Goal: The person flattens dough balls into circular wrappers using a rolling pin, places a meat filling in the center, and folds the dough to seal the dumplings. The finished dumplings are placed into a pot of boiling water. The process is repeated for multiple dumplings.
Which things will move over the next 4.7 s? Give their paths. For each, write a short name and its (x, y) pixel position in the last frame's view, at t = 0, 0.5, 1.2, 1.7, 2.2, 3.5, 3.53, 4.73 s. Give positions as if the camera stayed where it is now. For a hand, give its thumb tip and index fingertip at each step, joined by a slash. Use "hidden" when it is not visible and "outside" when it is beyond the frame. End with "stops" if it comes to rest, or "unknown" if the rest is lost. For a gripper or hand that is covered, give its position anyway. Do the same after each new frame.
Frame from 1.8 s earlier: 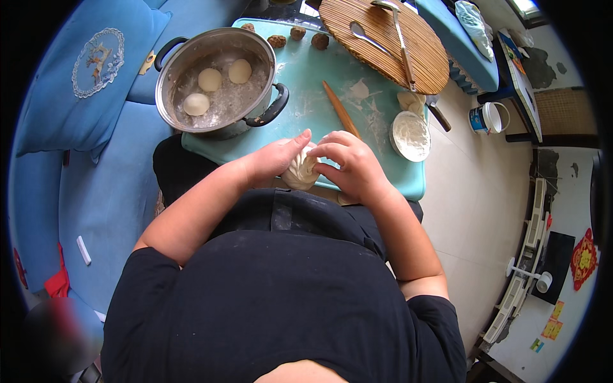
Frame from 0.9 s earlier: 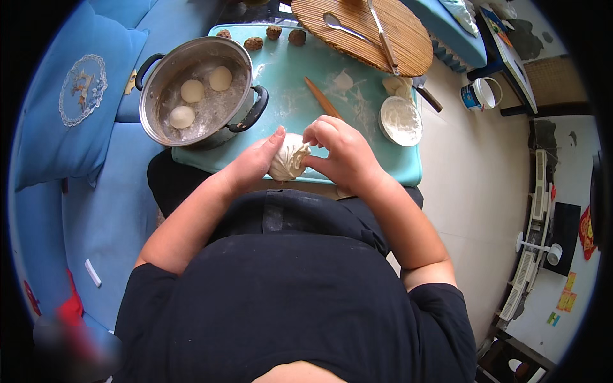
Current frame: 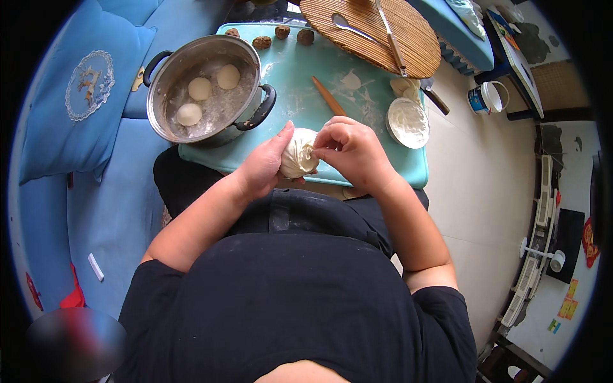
filled white dumpling: (300, 153) (293, 149) (292, 171) (298, 170) (298, 165) (290, 149) (291, 148) (281, 132)
left hand: (287, 123)/(316, 141) (279, 121)/(310, 138) (295, 130)/(319, 159) (292, 128)/(321, 152) (291, 127)/(325, 147) (277, 116)/(309, 125) (276, 116)/(308, 125) (268, 104)/(296, 99)
right hand: (318, 154)/(320, 147) (315, 150)/(312, 143) (307, 170)/(300, 163) (311, 162)/(303, 154) (309, 173)/(298, 164) (296, 143)/(290, 115) (296, 144)/(289, 116) (287, 117)/(280, 100)

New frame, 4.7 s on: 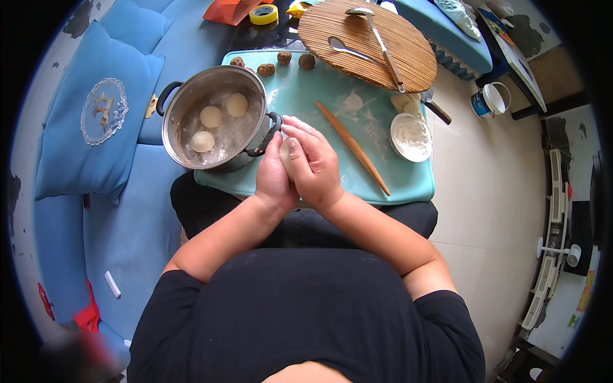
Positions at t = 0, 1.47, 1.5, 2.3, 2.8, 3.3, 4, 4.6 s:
filled white dumpling: (287, 158) (284, 138) (284, 136) (296, 137) (263, 116) (232, 159) (221, 155) (221, 155)
left hand: (274, 132)/(299, 125) (257, 121)/(282, 110) (255, 119)/(279, 107) (272, 128)/(288, 114) (186, 139)/(190, 111) (137, 174)/(143, 159) (145, 174)/(150, 160) (227, 144)/(242, 138)
right hand: (291, 144)/(284, 128) (327, 118)/(311, 114) (328, 118)/(311, 119) (297, 126)/(299, 116) (242, 115)/(256, 100) (240, 152)/(227, 151) (217, 127)/(221, 121) (375, 123)/(372, 113)

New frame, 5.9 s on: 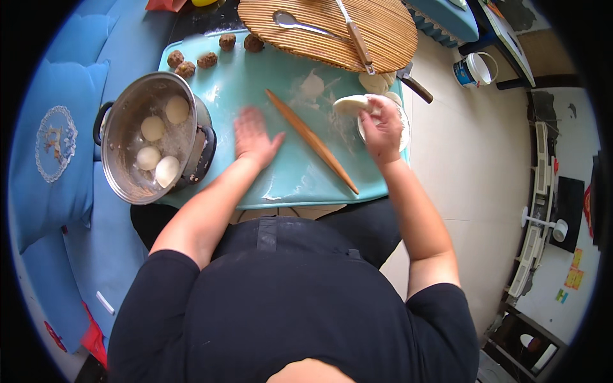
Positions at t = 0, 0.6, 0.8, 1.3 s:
wooden rolling pin: (312, 141) (338, 126) (354, 141) hidden
flat piece of dough: (351, 104) (241, 157) stops
left hand: (281, 135)/(255, 109) (241, 152)/(241, 145) (247, 154)/(242, 143) (249, 155)/(245, 141)
right hand: (358, 111)/(369, 99) (326, 162)/(321, 138) (309, 129)/(311, 104) (291, 98)/(301, 81)

